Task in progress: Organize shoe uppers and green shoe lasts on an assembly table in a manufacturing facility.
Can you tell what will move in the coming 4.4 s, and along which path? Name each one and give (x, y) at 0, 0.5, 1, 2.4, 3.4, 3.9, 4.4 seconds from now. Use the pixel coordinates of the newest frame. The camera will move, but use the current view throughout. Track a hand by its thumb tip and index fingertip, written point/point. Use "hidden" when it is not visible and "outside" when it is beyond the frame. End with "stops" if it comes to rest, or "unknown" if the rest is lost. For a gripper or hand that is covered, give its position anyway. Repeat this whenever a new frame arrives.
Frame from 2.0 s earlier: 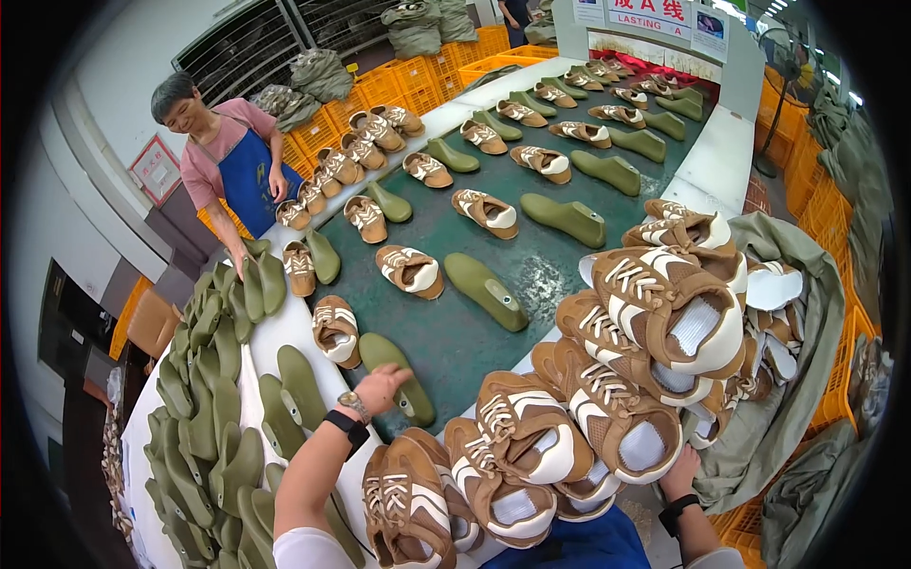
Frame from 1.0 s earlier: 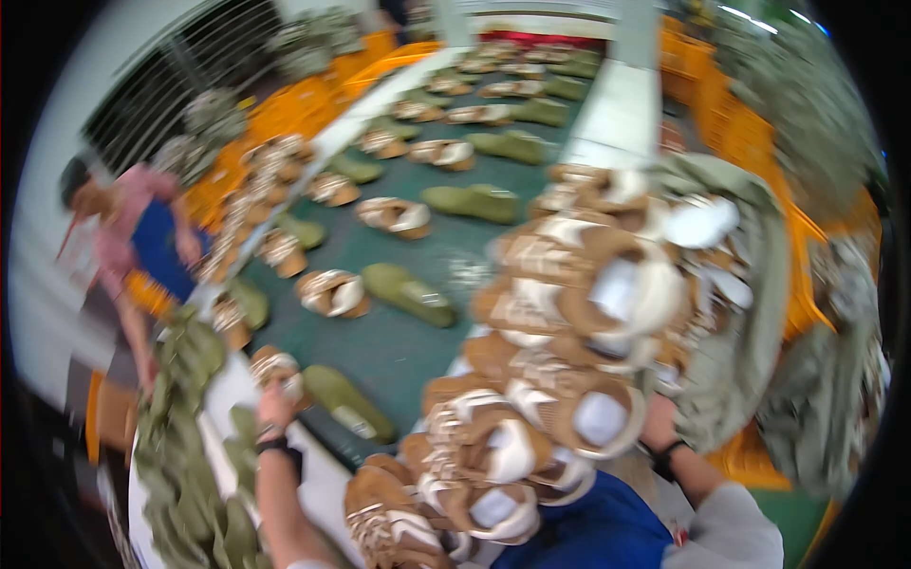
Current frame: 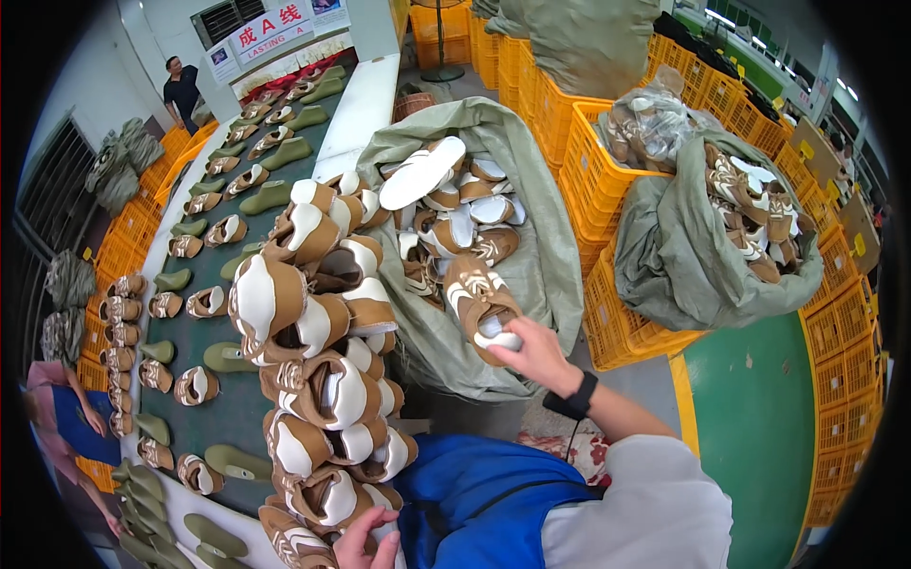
brown and white shoe upper: (481, 304) (338, 496) (287, 478) (300, 541) stops
brown and white shoe upper: hidden hidden hidden (418, 291) (413, 284) (429, 275) (392, 322)
left hand: (393, 534)/(383, 507) outside/(273, 534) outside/(268, 566) (352, 562)/(337, 541) (370, 554)/(352, 534) (365, 552)/(348, 531) (365, 561)/(336, 536)
right hand: (495, 350)/(506, 333) (418, 564)/(410, 543) outside/(327, 552) (409, 334)/(411, 331) (410, 329)/(408, 336) (449, 298)/(442, 311) (504, 313)/(462, 303)

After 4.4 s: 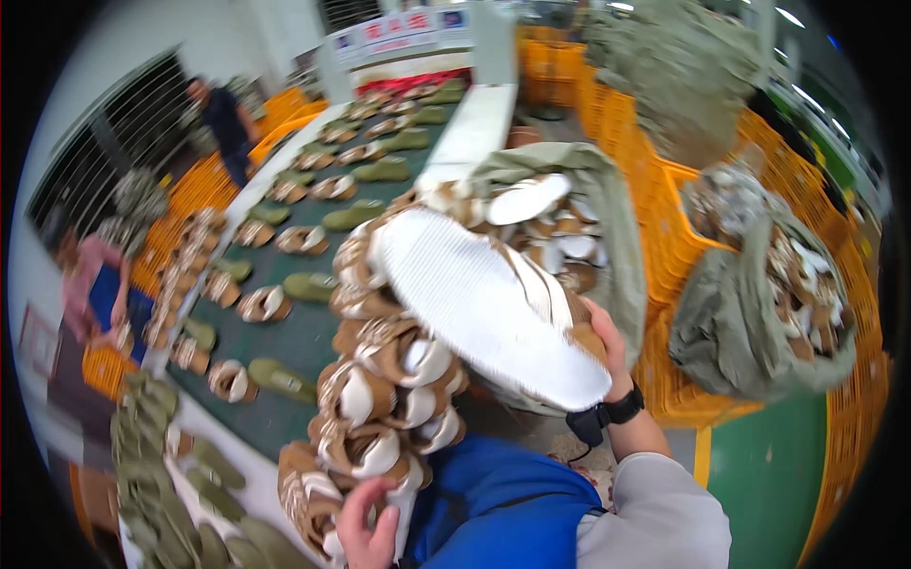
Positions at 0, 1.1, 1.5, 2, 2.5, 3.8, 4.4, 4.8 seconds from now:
brown and white shoe upper: (491, 306) (304, 505) (298, 460) (310, 474) (320, 463) stops
brown and white shoe upper: hidden hidden hidden hidden (511, 274) (571, 263) (323, 453) (330, 458)
left hand: (392, 509)/(373, 478) (330, 535)/(308, 502) (299, 523)/(266, 507) (329, 532)/(308, 518) (337, 542)/(314, 512) (378, 509)/(368, 480) (290, 537)/(297, 482) (286, 539)/(323, 502)
right hand: (595, 313)/(560, 301) (386, 566)/(355, 548) (357, 517)/(332, 504) (347, 515)/(317, 504) (522, 299)/(517, 301) (587, 267)/(596, 250) (358, 457)/(319, 469) (328, 388)/(322, 376)

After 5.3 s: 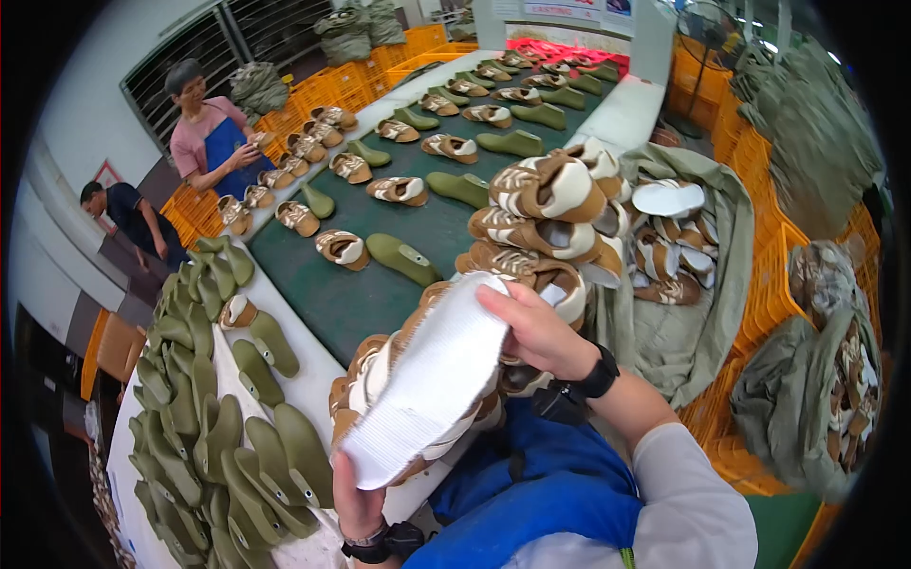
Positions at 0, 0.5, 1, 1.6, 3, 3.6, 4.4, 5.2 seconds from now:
brown and white shoe upper: (424, 381) (216, 315) (214, 339) (214, 339) (214, 339) hidden hidden hidden
green shoe last: (273, 343) (273, 343) (273, 343) (299, 327) (365, 300) stops
brown and white shoe upper: (548, 188) (548, 188) (548, 188) (548, 188) (548, 188) (422, 361) (328, 401) (348, 389)
grey-green woven sack: (676, 277) (676, 277) (676, 277) (676, 277) (676, 277) (676, 277) (676, 277) (700, 282)
left hand: (330, 451)/(353, 418) (217, 342)/(183, 330) (273, 369)/(255, 358) (318, 349)/(312, 344) (410, 452)/(401, 419) (403, 447)/(375, 402) (363, 454)/(325, 421) (366, 456)/(336, 416)
right hand: (483, 294)/(460, 295) (572, 345)/(560, 339) (551, 348)/(539, 341) (597, 432)/(597, 438) (595, 275)/(594, 254) (490, 440)/(511, 402) (528, 399)/(532, 357) (725, 276)/(725, 258)

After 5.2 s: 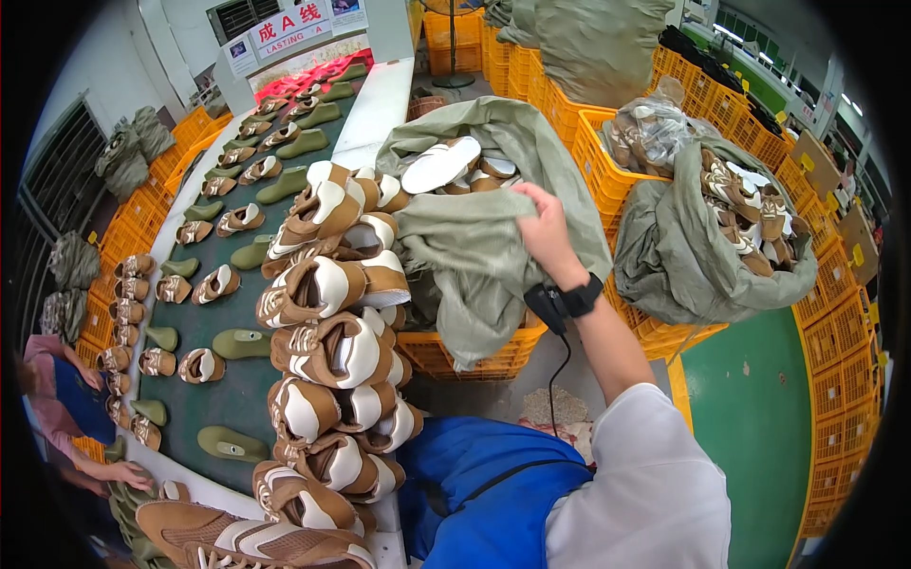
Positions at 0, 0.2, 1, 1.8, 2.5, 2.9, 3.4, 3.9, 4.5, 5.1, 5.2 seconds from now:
brown and white shoe upper: (253, 538) (256, 531) hidden hidden hidden hidden (273, 518) (276, 497) (263, 506) (275, 526) (281, 523)
grey-green woven sack: (491, 235) (496, 247) (498, 254) (481, 265) stops
brown and white shoe upper: (441, 165) (441, 165) (441, 165) (441, 165) (473, 230) (465, 255) stops
brown and white shoe upper: (489, 246) (489, 246) (489, 246) hidden hidden hidden (495, 289) (504, 290) stops
right hand: (512, 215)/(502, 196) (485, 355)/(460, 351) (435, 249)/(444, 231) (444, 303)/(438, 291) (479, 269)/(471, 254) (515, 298)/(503, 276) (516, 266)/(506, 250) (434, 367)/(427, 366) (306, 506)/(307, 504) (277, 457)/(261, 446) (277, 446)/(266, 442)

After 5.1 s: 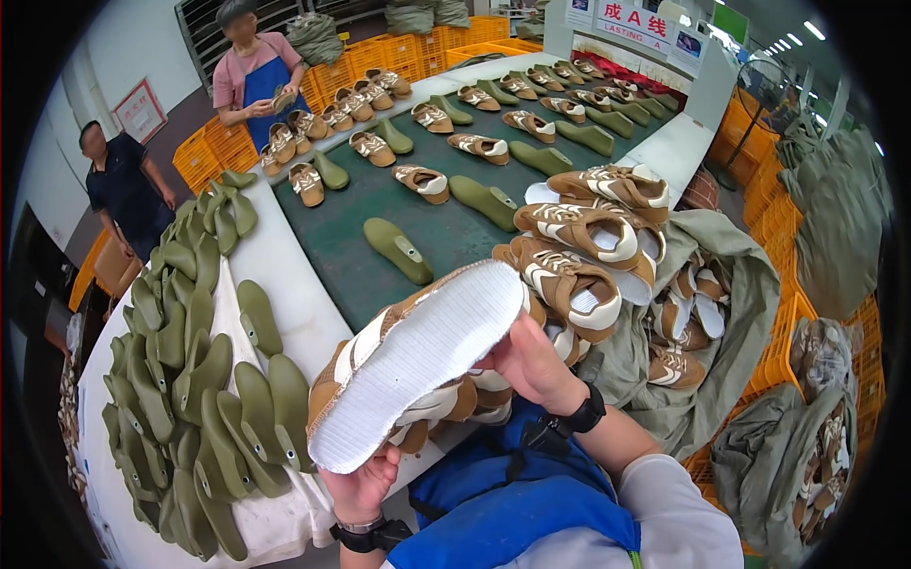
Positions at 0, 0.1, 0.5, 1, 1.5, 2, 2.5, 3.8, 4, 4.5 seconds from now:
brown and white shoe upper: (416, 364) (424, 366) (346, 372) (329, 253) (362, 220) stops
green shoe last: (292, 411) (292, 411) (292, 411) (292, 411) (292, 411) (280, 416) (303, 416) (306, 310) (309, 310) (341, 289)
left hand: (304, 435)/(373, 410) (305, 432)/(377, 408) (259, 453)/(304, 419) (336, 273)/(327, 266) (299, 320)/(294, 298) (302, 428)/(282, 412) (330, 434)/(312, 410) (310, 317)/(286, 303) (316, 331)/(299, 302) (350, 296)/(337, 280)
right hand: (507, 320)/(477, 299) (510, 312)/(481, 300) (514, 401)/(485, 363) (544, 442)/(542, 437) (541, 433)/(541, 431) (540, 427)/(542, 425) (541, 425)/(544, 423) unknown

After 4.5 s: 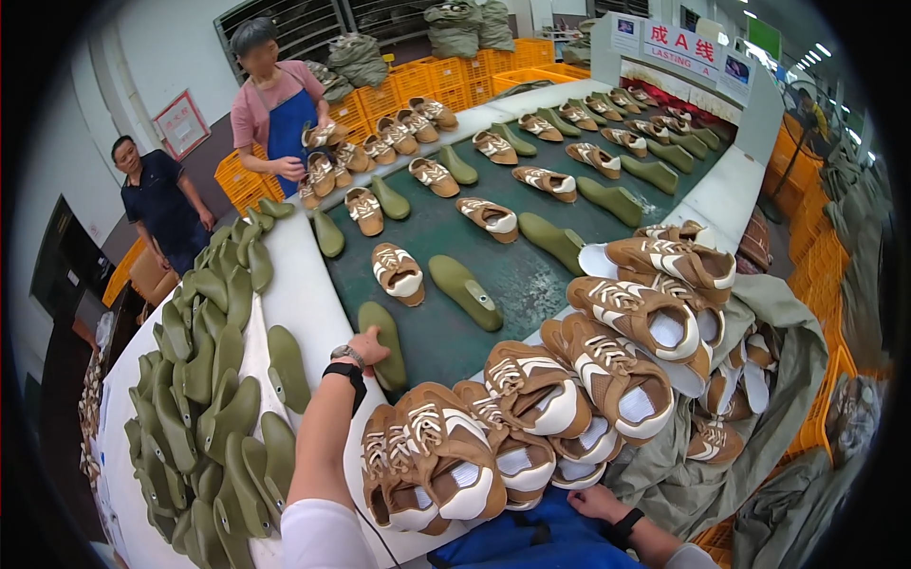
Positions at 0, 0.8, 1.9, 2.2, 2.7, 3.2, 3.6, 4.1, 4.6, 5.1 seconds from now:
brown and white shoe upper: hidden (732, 390) (751, 402) (499, 463) (520, 518) (312, 345) (232, 306) stops
brown and white shoe upper: (713, 442) (713, 442) (713, 442) (713, 442) (713, 442) (713, 442) (713, 442) (713, 442) (736, 402) (470, 443)
green shoe last: (382, 346) (410, 342) stops
left hand: (391, 355)/(379, 334) (367, 392)/(366, 358) (570, 549)/(586, 520) (535, 553)/(540, 519) (413, 558)/(451, 528) (300, 368)/(298, 363) (353, 364)/(345, 345) (444, 523)/(444, 496) (494, 558)/(507, 535) (438, 551)/(462, 485)
right hand: (570, 501)/(571, 498) (673, 455)/(671, 453) (681, 493)/(731, 455) (542, 553)/(581, 474) (585, 449)/(559, 413) (643, 461)/(636, 440) (721, 416)/(722, 407) (677, 430)/(683, 417) (751, 398)/(749, 395) (511, 563)/(505, 561)

